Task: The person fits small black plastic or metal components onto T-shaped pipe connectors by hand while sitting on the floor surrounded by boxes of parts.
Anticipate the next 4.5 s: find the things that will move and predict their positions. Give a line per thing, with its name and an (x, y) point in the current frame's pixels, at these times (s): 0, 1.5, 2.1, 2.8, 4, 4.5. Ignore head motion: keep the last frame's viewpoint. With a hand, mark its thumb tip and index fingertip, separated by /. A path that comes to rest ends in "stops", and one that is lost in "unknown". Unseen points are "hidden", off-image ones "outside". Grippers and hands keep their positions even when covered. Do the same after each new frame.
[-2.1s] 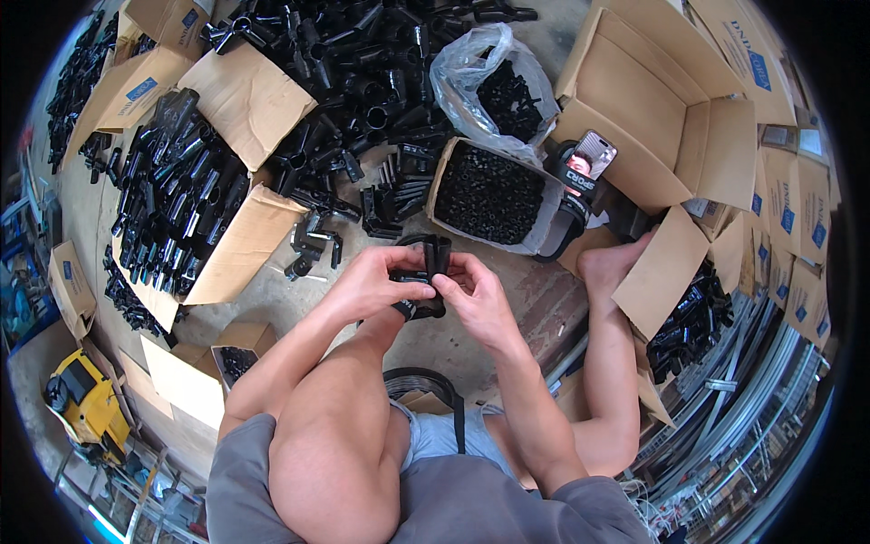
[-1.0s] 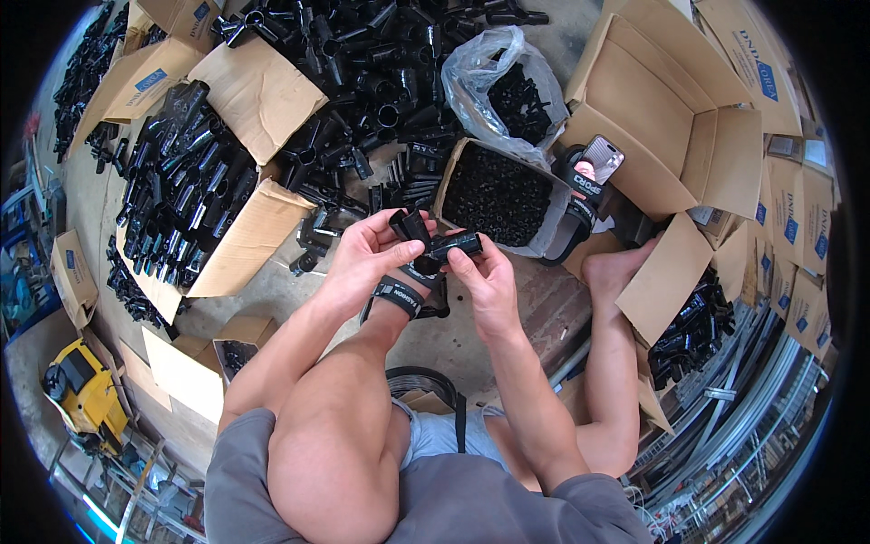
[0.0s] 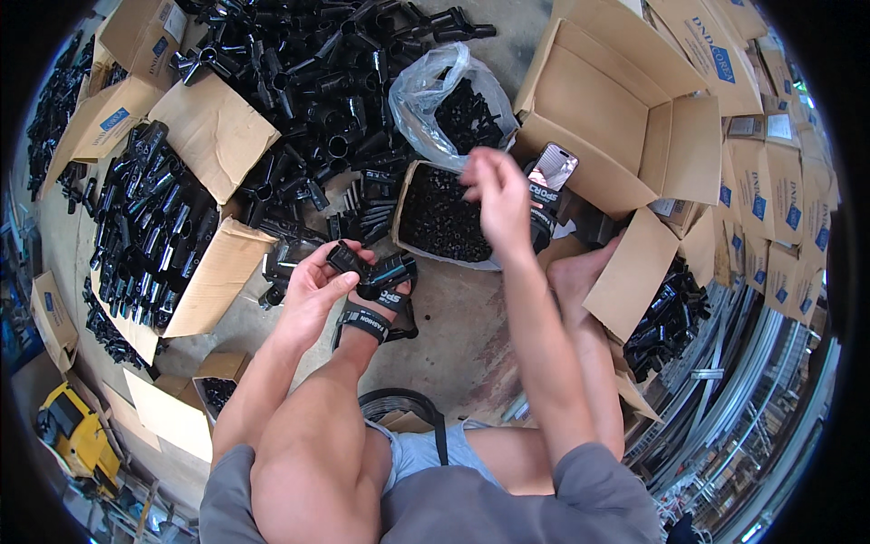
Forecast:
black angled pipe connector: (370, 272) (368, 247) (369, 251) (371, 249) (376, 251) (395, 266)
left hand: (359, 275)/(357, 245) (346, 247)/(353, 224) (351, 253)/(350, 223) (350, 252)/(350, 222) (365, 260)/(354, 221) (381, 307)/(377, 250)
right hand: (479, 160)/(470, 156) (393, 252)/(403, 246) (402, 257)/(403, 248) (404, 260)/(404, 250) (414, 257)/(405, 255) (413, 257)/(397, 260)

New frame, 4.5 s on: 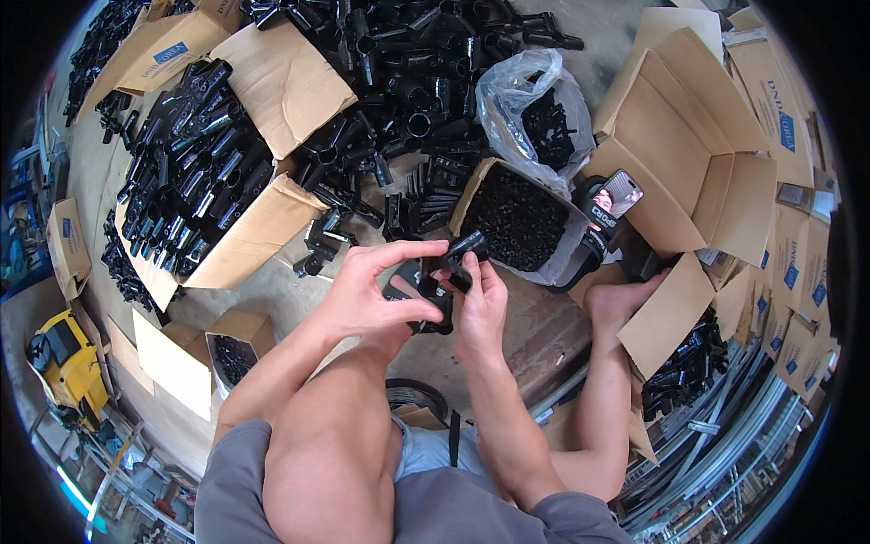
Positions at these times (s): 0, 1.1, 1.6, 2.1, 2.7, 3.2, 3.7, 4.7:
black angled pipe connector: (453, 260) (426, 245) (435, 240) (433, 231) (436, 231) (435, 231) (433, 229) (436, 222)
small black nut: hidden (498, 228) (444, 243) (438, 238) hidden hidden hidden hidden
left hand: (434, 300)/(442, 240) (418, 244)/(422, 231) (428, 241)/(428, 222) unknown
right hand: (470, 254)/(452, 254) (502, 234)/(503, 232) (452, 246)/(452, 239) (442, 244)/(444, 236) (445, 243)/(453, 237) (445, 243)/(462, 236) (443, 245)/(458, 237) (443, 239)/(449, 232)

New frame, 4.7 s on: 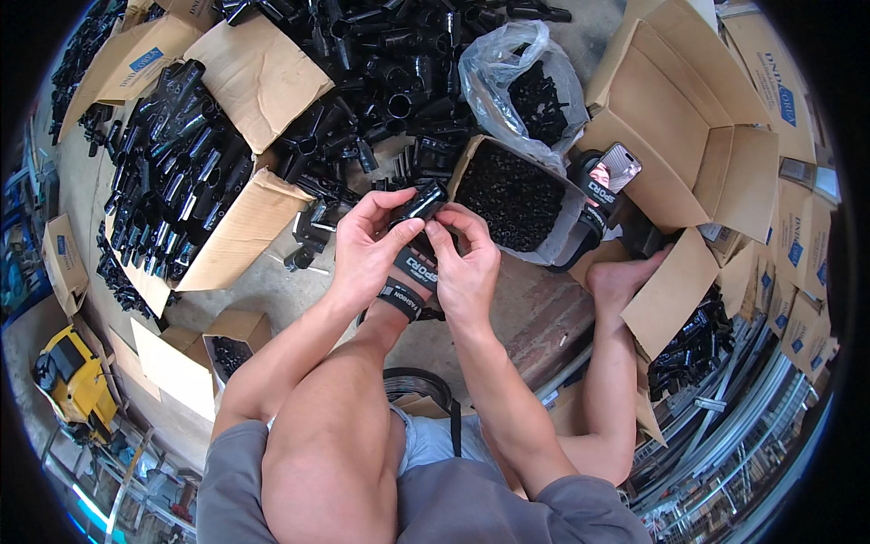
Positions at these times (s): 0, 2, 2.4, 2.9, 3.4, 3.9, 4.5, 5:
black angled pipe connector: (424, 207) (426, 243) (432, 246) (422, 242) (413, 236) (407, 212) (418, 214) (429, 222)
left hand: (419, 223)/(412, 195) (419, 245)/(420, 220) (423, 253)/(431, 229) (418, 243)/(419, 217) (409, 232)/(411, 212) (385, 200)/(406, 198) (394, 202)/(413, 196) (414, 218)/(417, 189)
right hand: (432, 224)/(439, 216) (435, 260)/(442, 230) (438, 271)/(443, 240) (555, 155)/(551, 151) (540, 123)/(539, 119) (532, 174)/(533, 170) (459, 237)/(461, 229) (454, 238)/(458, 233)

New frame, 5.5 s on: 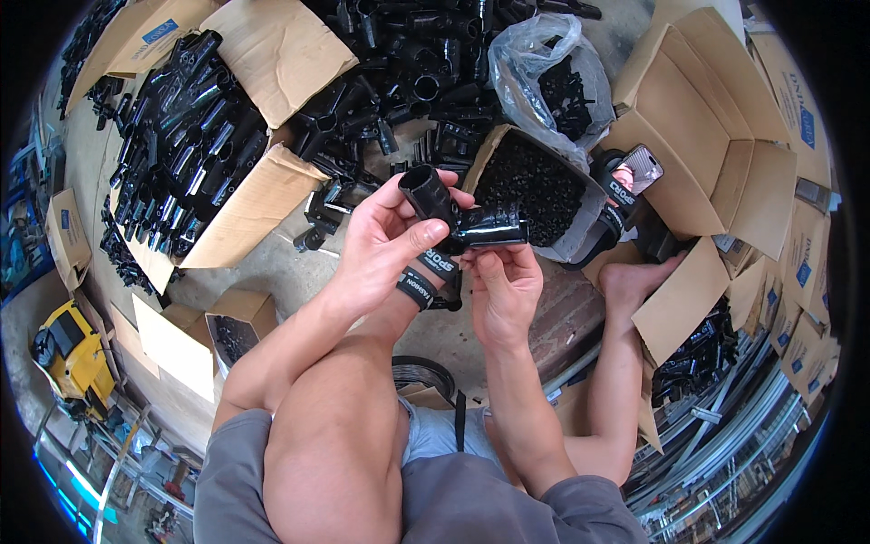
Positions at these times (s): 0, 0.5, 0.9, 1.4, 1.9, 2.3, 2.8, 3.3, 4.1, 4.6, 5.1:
black angled pipe connector: (458, 219) (464, 232) (467, 235) (470, 239) (477, 245) (455, 246) (442, 218) stops
small black nut: hidden hidden hidden hidden hidden hidden (475, 291) (475, 291) (475, 291) (472, 296) (469, 217)
left hand: (446, 224)/(450, 175) (454, 246)/(457, 186) (455, 249)/(458, 190) (460, 258)/(463, 199) (456, 231)/(464, 213) (445, 235)/(456, 219) (430, 224)/(433, 206) (429, 222)/(425, 195) stops
right hand: (486, 254)/(492, 237) (493, 259)/(491, 241) (497, 263)/(491, 239) (501, 271)/(484, 251) (491, 242)/(475, 234) (478, 225)/(478, 224) (512, 215)/(517, 214) (518, 209)/(520, 204) (507, 218)/(514, 217) (475, 298)/(479, 291) (476, 220)/(476, 213)

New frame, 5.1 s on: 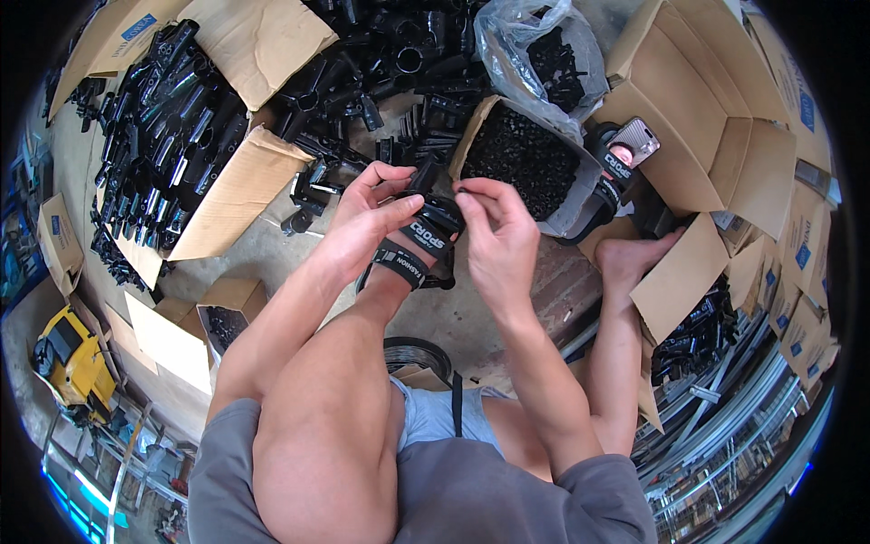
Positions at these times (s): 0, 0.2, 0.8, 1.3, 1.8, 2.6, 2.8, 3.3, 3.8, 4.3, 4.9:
black angled pipe connector: (430, 192) (433, 187) (430, 183) (432, 182) (429, 180) (427, 183) (430, 183) (429, 182) (429, 182) (433, 180) (457, 182)
left hand: (418, 201)/(413, 173) (425, 205)/(419, 176) (424, 205)/(415, 177) (427, 205)/(418, 178) (424, 205)/(415, 175) (420, 203)/(416, 173) (422, 203)/(418, 174) (417, 200)/(414, 171) (419, 201)/(416, 174) (426, 203)/(422, 172) (438, 212)/(438, 173)
right hand: (466, 195)/(467, 187) (444, 199)/(447, 191) (444, 196)/(448, 197) (445, 198)/(452, 196) (442, 199)/(446, 193) (441, 201)/(446, 195) (443, 198)/(449, 192) (438, 200)/(448, 195) (440, 197)/(453, 191) (443, 200)/(446, 195) (470, 208)/(469, 196)

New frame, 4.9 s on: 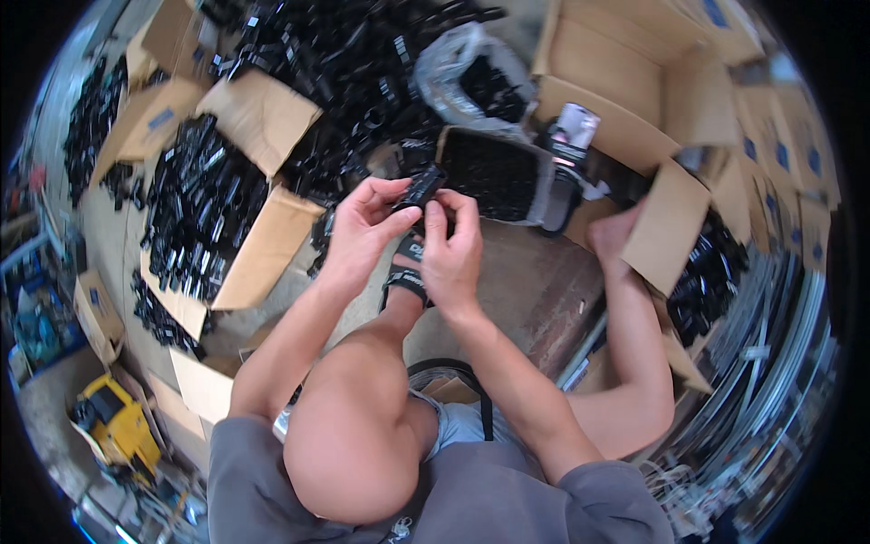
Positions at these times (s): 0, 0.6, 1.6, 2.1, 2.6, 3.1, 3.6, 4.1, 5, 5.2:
black angled pipe connector: (421, 189) (668, 497) (646, 415) hidden hidden hidden hidden hidden hidden hidden
black connector half shell: hidden hidden hidden hidden hidden (345, 234) (341, 233) (367, 246) (440, 208) (440, 199)
black connector half shell: hidden hidden hidden hidden hidden hidden hidden hidden (478, 238) (470, 201)
left hand: (412, 213)/(407, 186) (678, 528)/(721, 501) (302, 214)/(306, 201) (345, 266)/(345, 252) (379, 260)/(377, 242) (356, 244)/(343, 221) (356, 254)/(339, 229) (372, 262)/(364, 241) (425, 227)/(426, 215) (433, 224)/(436, 199)
right hand: (436, 205)/(436, 200) (671, 492)/(679, 439) (638, 420)/(652, 423) (600, 407)/(633, 409) (628, 429)/(634, 427) (634, 414)/(652, 415) (622, 366)/(642, 360) (752, 374)/(761, 363) (482, 245)/(488, 238) (461, 215)/(460, 201)

